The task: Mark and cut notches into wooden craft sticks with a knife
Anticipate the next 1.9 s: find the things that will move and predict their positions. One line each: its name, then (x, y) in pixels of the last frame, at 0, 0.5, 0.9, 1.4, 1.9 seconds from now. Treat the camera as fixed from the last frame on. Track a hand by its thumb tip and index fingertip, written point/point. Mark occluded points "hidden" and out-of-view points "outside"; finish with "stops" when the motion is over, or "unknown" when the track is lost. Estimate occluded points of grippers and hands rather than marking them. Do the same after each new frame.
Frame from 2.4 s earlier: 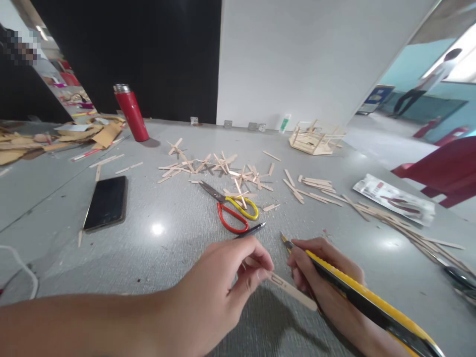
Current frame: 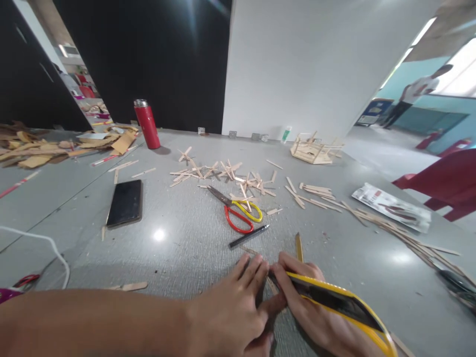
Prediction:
yellow and black utility knife: (333, 300) (345, 295) (339, 302) (339, 278) (341, 280)
notched wooden craft stick: (271, 285) (271, 290) (271, 287) (268, 287) (262, 299)
left hand: (276, 343)/(286, 289) (271, 341)/(283, 288) (272, 340)/(283, 287) (273, 332)/(277, 298) (274, 314)/(266, 285)
right hand: (277, 274)/(274, 268) (276, 263)/(290, 291) (274, 268)/(279, 281) (290, 256)/(282, 269) (286, 261)/(285, 258)

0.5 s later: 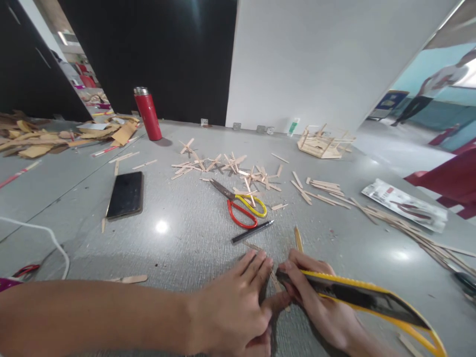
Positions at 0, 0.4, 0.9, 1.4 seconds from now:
yellow and black utility knife: (357, 296) (349, 302) (350, 277) (352, 280)
notched wooden craft stick: (275, 286) (275, 283) (272, 283) (266, 294)
left hand: (275, 337)/(288, 284) (276, 336)/(289, 284) (277, 329)/(281, 294) (278, 311)/(270, 281)
right hand: (281, 259)/(295, 288) (279, 264)/(284, 277) (297, 253)/(288, 265) (292, 258)/(290, 254)

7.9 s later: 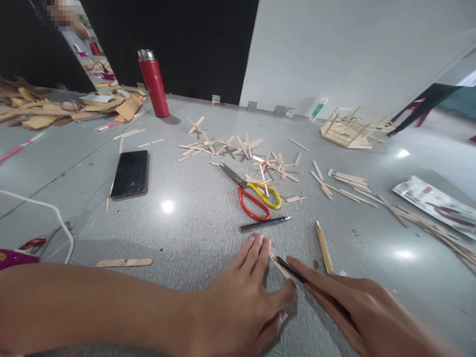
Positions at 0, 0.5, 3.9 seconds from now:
left hand: (281, 314)/(291, 280) (281, 318)/(290, 282) (281, 324)/(295, 275)

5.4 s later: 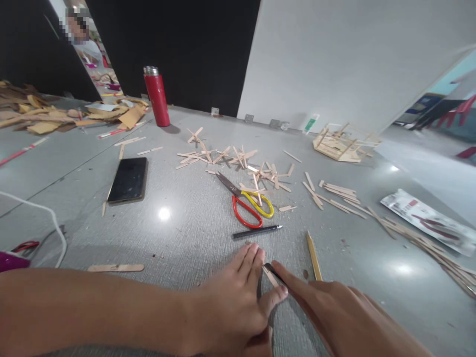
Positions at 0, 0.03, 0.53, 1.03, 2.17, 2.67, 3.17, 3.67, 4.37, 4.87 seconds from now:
yellow and black utility knife: (278, 276) (278, 276) (275, 274) (271, 270) hidden (273, 272) (278, 267) (282, 264) (330, 246) (295, 242)
notched wooden craft stick: (271, 277) (271, 277) (271, 278) (270, 277) (271, 277) (271, 277) (271, 275) (271, 278) (287, 275) (327, 263)
left hand: (272, 339)/(285, 281) (272, 338)/(285, 282) (274, 342)/(285, 282) (272, 335)/(279, 281) (270, 333)/(285, 286) (275, 336)/(287, 284) (276, 337)/(286, 287) (280, 340)/(290, 288) (264, 270)/(266, 277) (339, 274)/(323, 280)
right hand: (310, 305)/(269, 269) (310, 305)/(269, 269) (314, 314)/(269, 272) (317, 319)/(271, 274) unknown

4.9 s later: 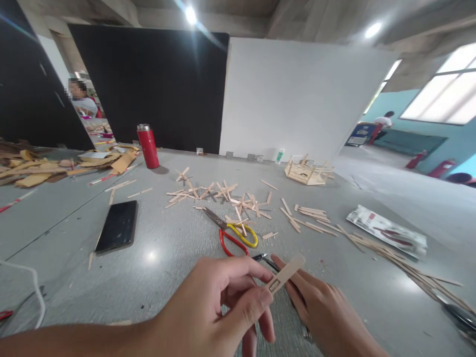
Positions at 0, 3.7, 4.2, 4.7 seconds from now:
yellow and black utility knife: (275, 268) hidden hidden (293, 322)
notched wooden craft stick: (279, 281) hidden (251, 291) (254, 307)

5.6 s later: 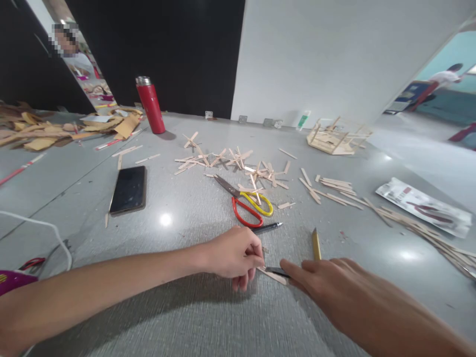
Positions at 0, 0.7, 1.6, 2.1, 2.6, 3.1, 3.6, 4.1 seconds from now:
yellow and black utility knife: hidden (297, 280) (299, 281) (300, 283) (295, 271) (287, 272) (300, 275) hidden
notched wooden craft stick: (269, 274) (269, 276) (270, 275) (262, 266) (264, 267) (259, 263) (261, 263) (257, 262)
left hand: (267, 266)/(257, 272) (265, 265)/(256, 272) (264, 264)/(253, 274) (255, 263)/(242, 268) (255, 263)/(241, 268) stops

